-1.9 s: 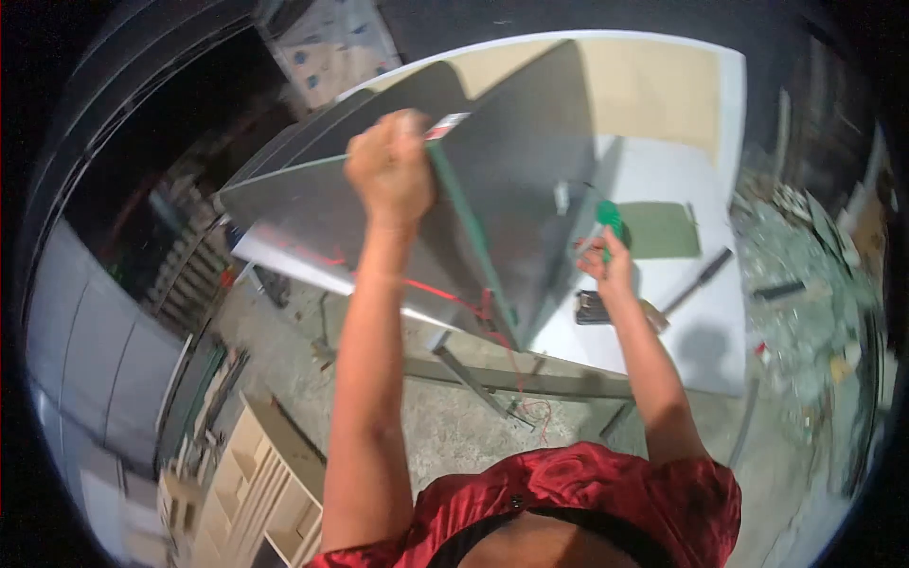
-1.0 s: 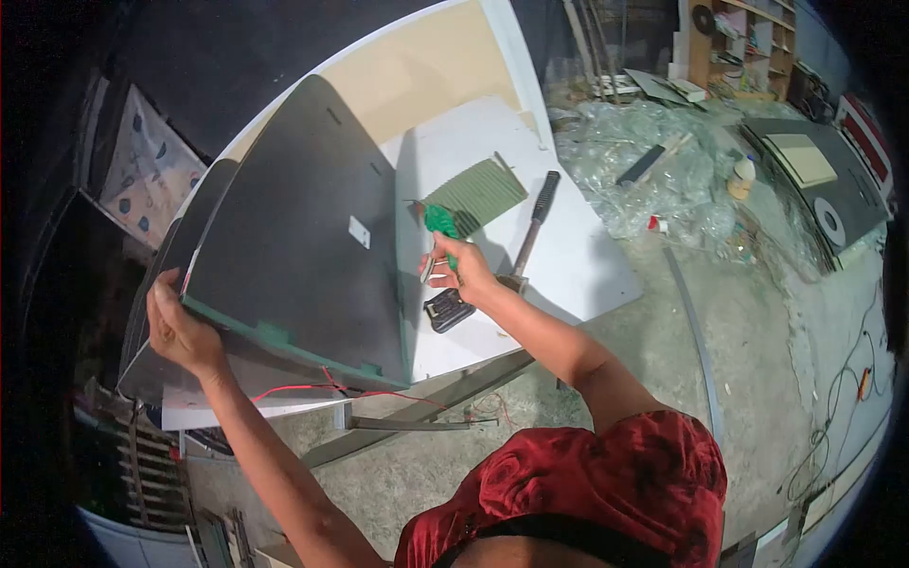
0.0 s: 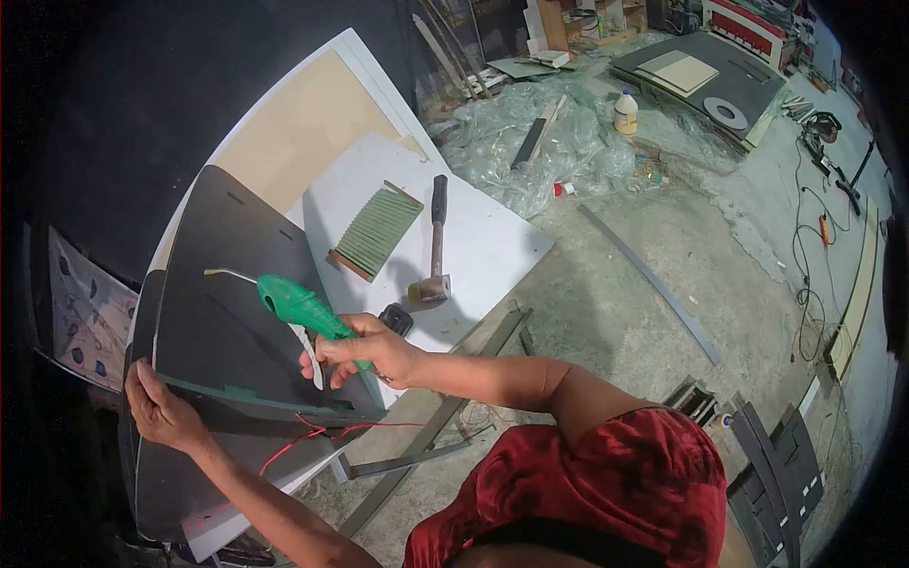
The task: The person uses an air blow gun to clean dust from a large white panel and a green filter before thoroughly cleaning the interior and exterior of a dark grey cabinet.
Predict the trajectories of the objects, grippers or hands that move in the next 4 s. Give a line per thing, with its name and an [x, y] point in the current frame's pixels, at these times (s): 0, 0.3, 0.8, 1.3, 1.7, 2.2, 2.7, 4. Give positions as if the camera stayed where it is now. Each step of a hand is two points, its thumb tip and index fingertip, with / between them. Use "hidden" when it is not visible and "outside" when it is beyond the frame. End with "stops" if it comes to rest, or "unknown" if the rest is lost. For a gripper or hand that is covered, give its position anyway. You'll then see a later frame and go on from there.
green air blow gun: [298, 308] [289, 319] [283, 328] [281, 326] [285, 322] [316, 317] [324, 310] [356, 318]
right hand: [324, 344]/[305, 344] [311, 354]/[295, 354] [304, 360]/[291, 361] [301, 360]/[288, 360] [309, 356]/[296, 359] [331, 335]/[328, 353] [342, 326]/[340, 346] [356, 323]/[361, 343]

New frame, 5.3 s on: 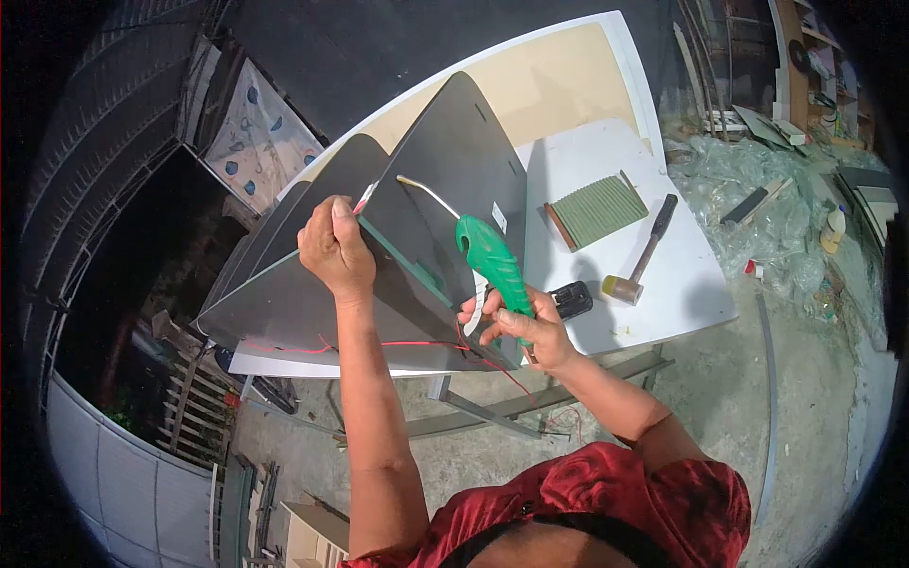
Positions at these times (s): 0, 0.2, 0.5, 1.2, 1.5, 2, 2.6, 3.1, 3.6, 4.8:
green air blow gun: [487, 256] [497, 266] [534, 304] [545, 312] [547, 323] [554, 328] [554, 320] [481, 308] [485, 319] [513, 374]
right hand: [500, 314]/[486, 308] [513, 321]/[499, 316] [540, 344]/[531, 343] [547, 350]/[541, 347] [551, 359]/[543, 358] [551, 355]/[545, 356] [550, 356]/[545, 355] [502, 386]/[489, 359] [498, 392]/[485, 368] [510, 418]/[505, 406]

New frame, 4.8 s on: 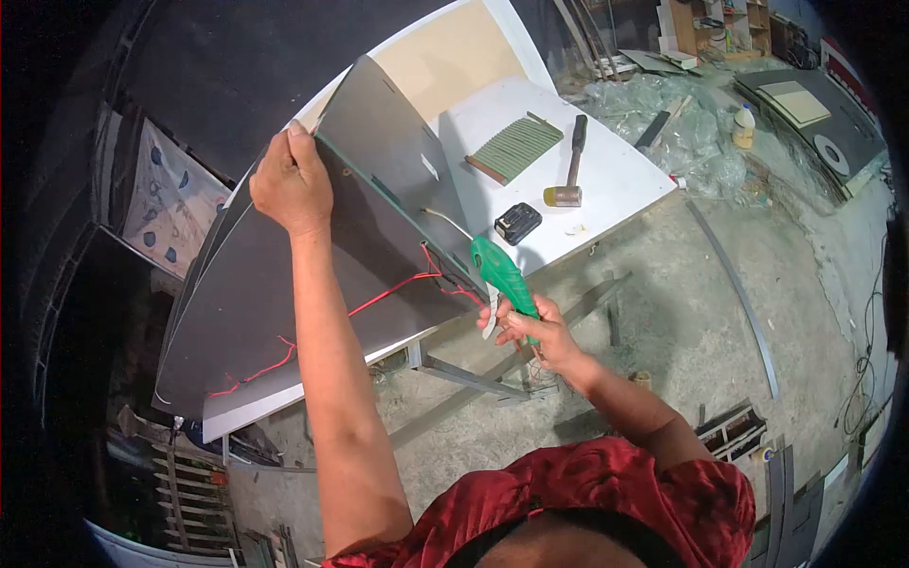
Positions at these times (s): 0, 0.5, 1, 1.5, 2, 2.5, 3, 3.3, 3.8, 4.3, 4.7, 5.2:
green air blow gun: [497, 270] [517, 287] [530, 294] [532, 311] [458, 227] [406, 244] [406, 242] [421, 246] [479, 296] [472, 294] [502, 316] [507, 324]
left hand: [298, 124]/[299, 138] [296, 126]/[301, 137] [298, 124]/[301, 135] [297, 126]/[298, 136] [285, 136]/[280, 123] [224, 181]/[223, 178] [244, 195]/[246, 225] [248, 194]/[247, 223] stops
right hand: [511, 315]/[500, 310] [528, 324]/[518, 324] [538, 331]/[528, 328] [537, 341]/[527, 337] [478, 311]/[469, 282] [429, 320]/[435, 284] [428, 314]/[433, 277] [441, 316]/[441, 280] [493, 352]/[490, 321] [489, 350]/[488, 324] [519, 366]/[513, 335] [521, 372]/[521, 339]

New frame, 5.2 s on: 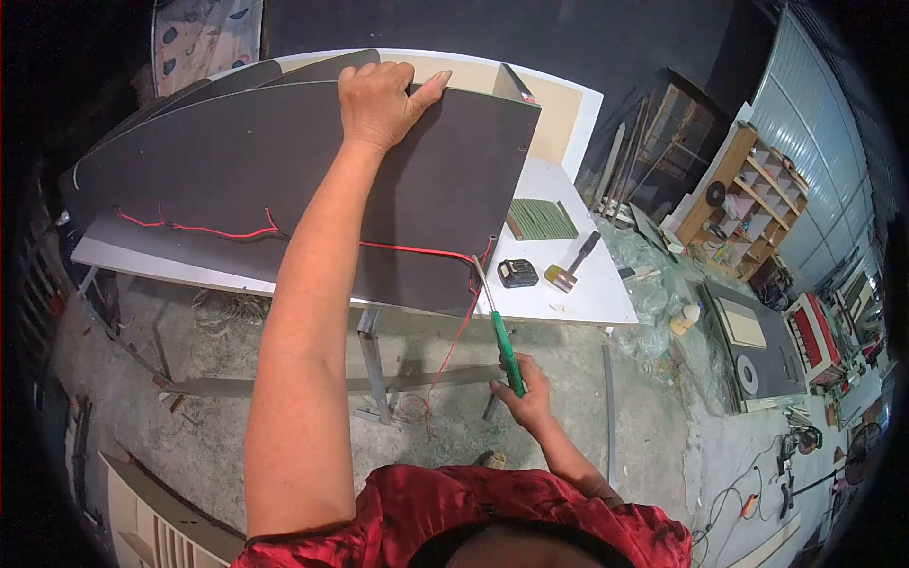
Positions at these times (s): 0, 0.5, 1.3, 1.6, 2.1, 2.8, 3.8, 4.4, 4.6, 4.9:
green air blow gun: [503, 341] [485, 365] [486, 366] [483, 380] [476, 381] [483, 210] [458, 220] [484, 338] [507, 349] [584, 400]
left hand: [447, 81]/[401, 95] [449, 82]/[401, 95] [447, 85]/[401, 92] [448, 87]/[401, 95] [445, 80]/[400, 91] [339, 65]/[313, 83] [336, 64]/[311, 84] [328, 68]/[309, 67] [322, 74]/[304, 64] [322, 75]/[304, 61]
right hand: [492, 386]/[505, 359] [481, 404]/[493, 380] [481, 404]/[494, 383] [480, 414]/[493, 396] [477, 415]/[488, 394] [466, 275]/[484, 239] [447, 283]/[460, 258] [486, 394]/[497, 374] [504, 406]/[516, 387] [569, 452]/[580, 435]

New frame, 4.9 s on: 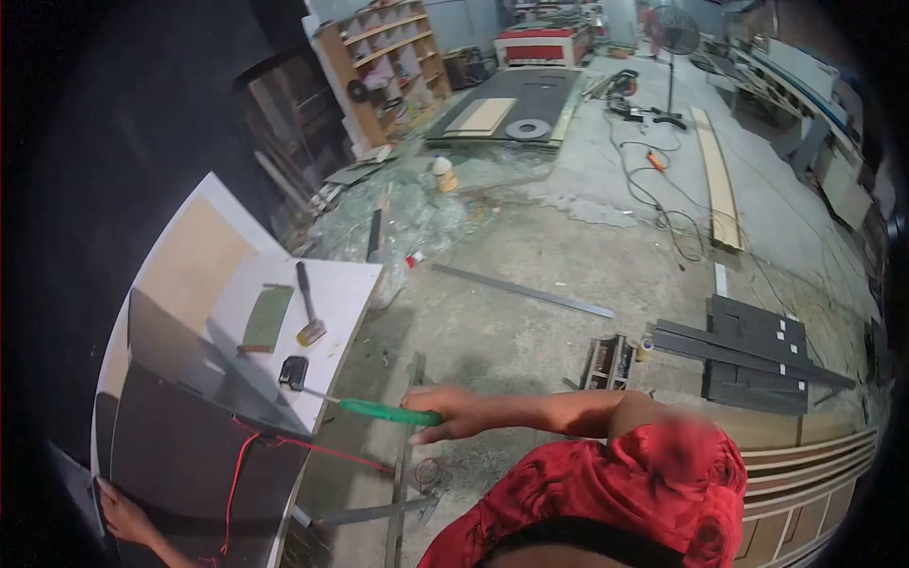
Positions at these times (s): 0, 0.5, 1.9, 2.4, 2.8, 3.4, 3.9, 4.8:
green air blow gun: [375, 410] [535, 337] [422, 466] [212, 517] [183, 504] [185, 498] [191, 500] [192, 501]
left hand: [107, 480]/[97, 484] [101, 476]/[108, 492] [112, 486]/[105, 491] [115, 493]/[108, 499] stops
right hand: [419, 443]/[415, 418] [552, 384]/[558, 365] [439, 506]/[453, 489] [251, 561]/[241, 536] [217, 547]/[210, 519] [215, 539]/[211, 516] stops

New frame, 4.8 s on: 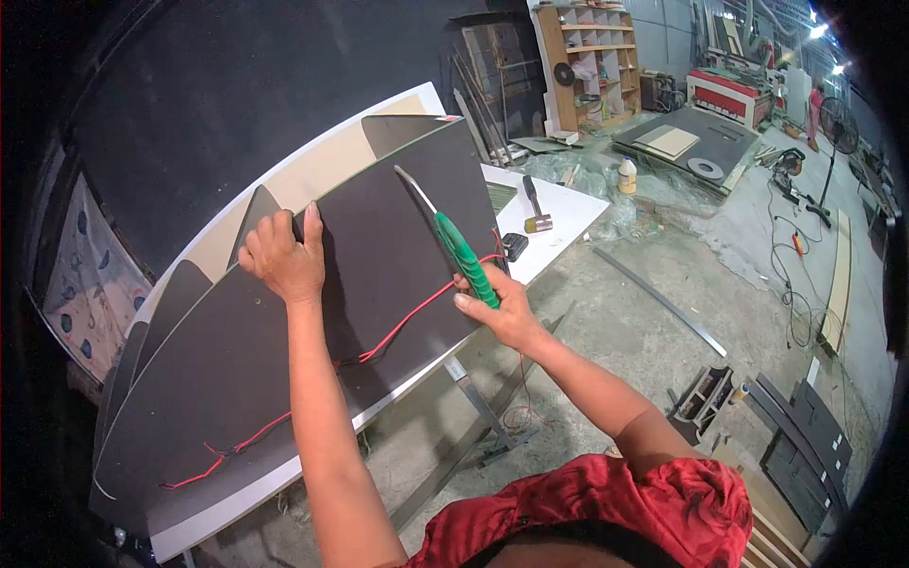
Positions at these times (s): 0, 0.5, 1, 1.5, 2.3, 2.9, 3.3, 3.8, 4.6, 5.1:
green air blow gun: [460, 248] [463, 258] [472, 277] [478, 300] [499, 323] [499, 340] [502, 341] [500, 351] [502, 350] [511, 365]
right hand: [459, 300]/[462, 284] [462, 310]/[463, 291] [470, 322]/[472, 308] [475, 340]/[478, 326] [499, 361]/[499, 350] [500, 374]/[501, 367] [503, 376]/[502, 368] [501, 382]/[503, 375] [502, 383]/[503, 376] [511, 394]/[512, 390]

